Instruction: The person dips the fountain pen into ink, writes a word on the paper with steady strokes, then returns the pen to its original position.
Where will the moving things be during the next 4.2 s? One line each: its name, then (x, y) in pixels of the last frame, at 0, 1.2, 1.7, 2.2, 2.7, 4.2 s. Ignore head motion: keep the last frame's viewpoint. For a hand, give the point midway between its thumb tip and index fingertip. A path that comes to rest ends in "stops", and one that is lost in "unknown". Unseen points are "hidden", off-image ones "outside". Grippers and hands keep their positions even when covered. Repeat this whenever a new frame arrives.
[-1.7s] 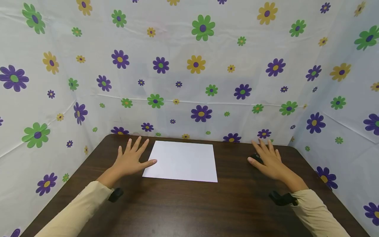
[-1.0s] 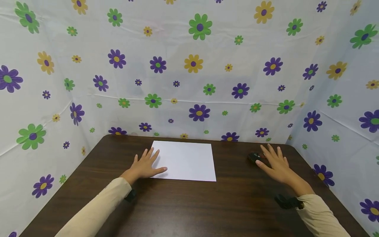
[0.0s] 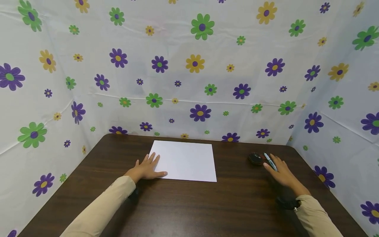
right hand: (269, 160) (274, 161) (274, 162) (273, 156) (268, 151) (262, 153)

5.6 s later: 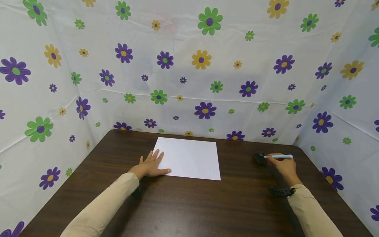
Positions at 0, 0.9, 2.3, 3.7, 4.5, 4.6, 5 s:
light blue fountain pen: (279, 157) (274, 156) (273, 156) (265, 152) (213, 146) (208, 147) (198, 148)
right hand: (270, 156) (267, 158) (267, 158) (257, 154) (205, 149) (200, 149) (190, 151)

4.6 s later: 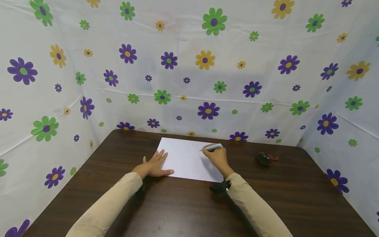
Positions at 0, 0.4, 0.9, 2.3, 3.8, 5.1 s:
light blue fountain pen: (211, 147) (201, 149) (197, 148) (199, 148) (208, 148) (204, 148)
right hand: (203, 150) (193, 151) (190, 152) (192, 152) (201, 152) (196, 150)

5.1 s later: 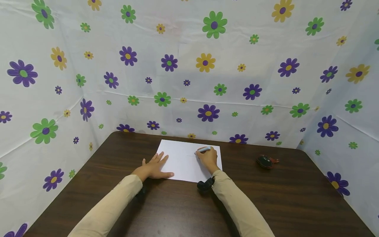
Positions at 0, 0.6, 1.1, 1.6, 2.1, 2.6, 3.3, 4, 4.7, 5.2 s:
light blue fountain pen: (204, 150) (202, 152) (200, 155) (198, 156) (195, 158) (196, 157) (203, 153) (202, 154) (205, 155) (208, 156)
right hand: (197, 152) (195, 156) (193, 159) (190, 161) (188, 163) (190, 160) (195, 156) (196, 158) (200, 162) (204, 164)

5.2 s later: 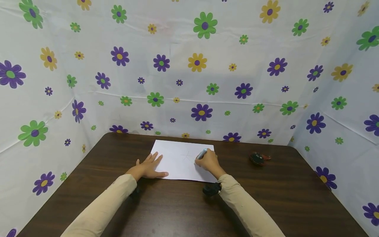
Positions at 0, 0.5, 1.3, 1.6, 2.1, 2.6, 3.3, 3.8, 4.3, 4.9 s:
light blue fountain pen: (201, 155) (201, 155) (210, 149) (226, 147) (251, 153) (264, 160) (277, 162) (272, 164) (273, 164) (271, 162)
right hand: (198, 163) (197, 163) (202, 151) (217, 148) (241, 153) (258, 158) (274, 158) (275, 156) (275, 161) (274, 161)

